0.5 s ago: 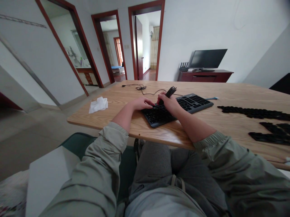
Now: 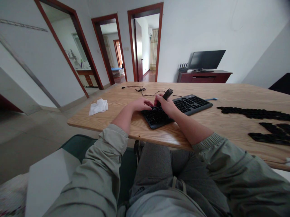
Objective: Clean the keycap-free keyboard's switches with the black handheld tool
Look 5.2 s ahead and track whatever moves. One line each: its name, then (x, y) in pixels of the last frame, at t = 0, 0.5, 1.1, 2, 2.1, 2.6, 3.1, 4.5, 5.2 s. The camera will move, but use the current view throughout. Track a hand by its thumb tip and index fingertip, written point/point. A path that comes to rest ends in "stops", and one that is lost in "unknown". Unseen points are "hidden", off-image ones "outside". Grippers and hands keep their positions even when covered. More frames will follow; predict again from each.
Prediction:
black handheld tool: (165, 96) (164, 94) (163, 95) (164, 96) (164, 100) (167, 97) (161, 94) stops
right hand: (156, 95)/(157, 103) (154, 94)/(155, 102) (153, 95)/(154, 100) (154, 101)/(155, 100) (155, 104)/(156, 102) (157, 105)/(159, 101) (155, 91)/(157, 92) (152, 95)/(154, 100) (152, 94)/(154, 102)

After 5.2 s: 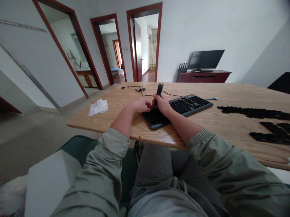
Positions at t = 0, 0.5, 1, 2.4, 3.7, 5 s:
black handheld tool: (159, 93) (157, 94) (158, 93) (160, 95) (162, 92) (167, 95)
left hand: (148, 111)/(151, 111) (147, 111)/(150, 112) (152, 112)/(151, 111) (157, 111)/(159, 107) unknown
right hand: (152, 95)/(153, 102) (150, 96)/(152, 103) (153, 98)/(154, 101) (156, 100)/(157, 98) (158, 85)/(160, 92) (165, 87)/(167, 93)

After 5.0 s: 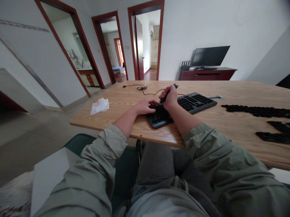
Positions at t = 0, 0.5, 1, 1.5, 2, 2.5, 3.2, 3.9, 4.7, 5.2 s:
black handheld tool: (169, 93) (163, 92) (161, 93) (161, 94) (160, 94) (159, 94) (154, 94) (135, 83) (139, 83) (141, 83)
left hand: (154, 111)/(158, 105) (160, 107)/(158, 105) (161, 106)/(158, 105) (158, 106)/(157, 106) (157, 104)/(156, 106) (157, 104)/(156, 105) (153, 103)/(154, 102) (141, 92)/(141, 93) (144, 93)/(143, 94) (144, 94)/(143, 94)
right hand: (168, 85)/(169, 91) (162, 84)/(164, 91) (158, 84)/(159, 90) (158, 85)/(164, 93) (162, 89)/(162, 97) (161, 111)/(155, 109) (158, 109)/(152, 108) (164, 107)/(160, 105) (256, 111)/(254, 111) (251, 112)/(250, 114)

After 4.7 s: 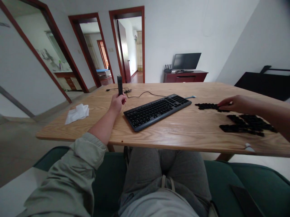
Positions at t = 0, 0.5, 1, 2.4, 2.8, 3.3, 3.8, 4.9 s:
black handheld tool: (120, 87) (122, 87) (121, 87) (149, 97) (147, 100) (147, 101) (147, 100) (142, 100)
left hand: (125, 98)/(125, 98) (126, 98)/(125, 99) (126, 98)/(125, 99) (140, 108)/(142, 104) (138, 108)/(140, 106) (136, 107)/(138, 106) (135, 108)/(137, 107) (137, 111)/(133, 104)
right hand: (220, 108)/(219, 108) (217, 109)/(216, 111) (219, 98)/(219, 97) (143, 99)/(144, 98) (141, 101)/(143, 101) (140, 103)/(142, 105) (138, 101)/(141, 103) (134, 103)/(136, 102)

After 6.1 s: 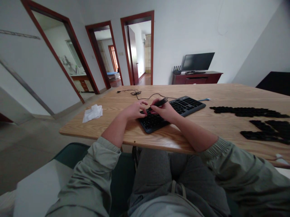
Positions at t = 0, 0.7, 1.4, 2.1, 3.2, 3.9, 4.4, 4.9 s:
black handheld tool: (159, 104) (157, 103) (148, 99) (144, 98) (133, 93) (122, 90) (125, 89) (125, 90)
small black keycap: hidden hidden hidden hidden hidden (163, 106) (243, 108) (238, 112)
left hand: (145, 116)/(146, 116) (153, 114)/(152, 107) (151, 111)/(150, 107) (147, 103)/(146, 106) (140, 96)/(138, 100) (131, 90)/(130, 96) (134, 92)/(131, 96) (134, 93)/(131, 97)
right hand: (150, 107)/(153, 105) (153, 108)/(152, 105) (154, 112)/(151, 110) (151, 118)/(146, 113) (150, 115)/(144, 105) (165, 110)/(163, 106) (227, 100)/(231, 105) (234, 112)/(246, 113)

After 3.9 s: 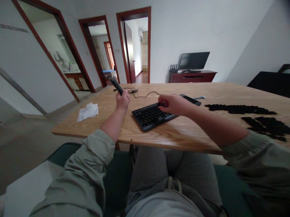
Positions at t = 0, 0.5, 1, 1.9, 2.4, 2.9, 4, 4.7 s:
black handheld tool: (118, 87) (121, 87) (121, 87) (121, 88) (133, 90) (148, 102) (158, 101) (156, 102)
small black keycap: (160, 104) (236, 105) (232, 109) (223, 109) (224, 112) stops
left hand: (128, 88)/(126, 94) (130, 90)/(128, 94) (130, 91)/(127, 95) (130, 91)/(128, 95) (139, 97)/(136, 99) (147, 110)/(147, 106) (141, 113)/(141, 109) (140, 114)/(140, 105)
right hand: (161, 108)/(160, 104) (222, 98)/(225, 103) (228, 110)/(238, 110) (222, 112)/(224, 113) (201, 100)/(201, 100) (139, 106)/(138, 103) (149, 102)/(150, 106) (146, 104)/(148, 105)

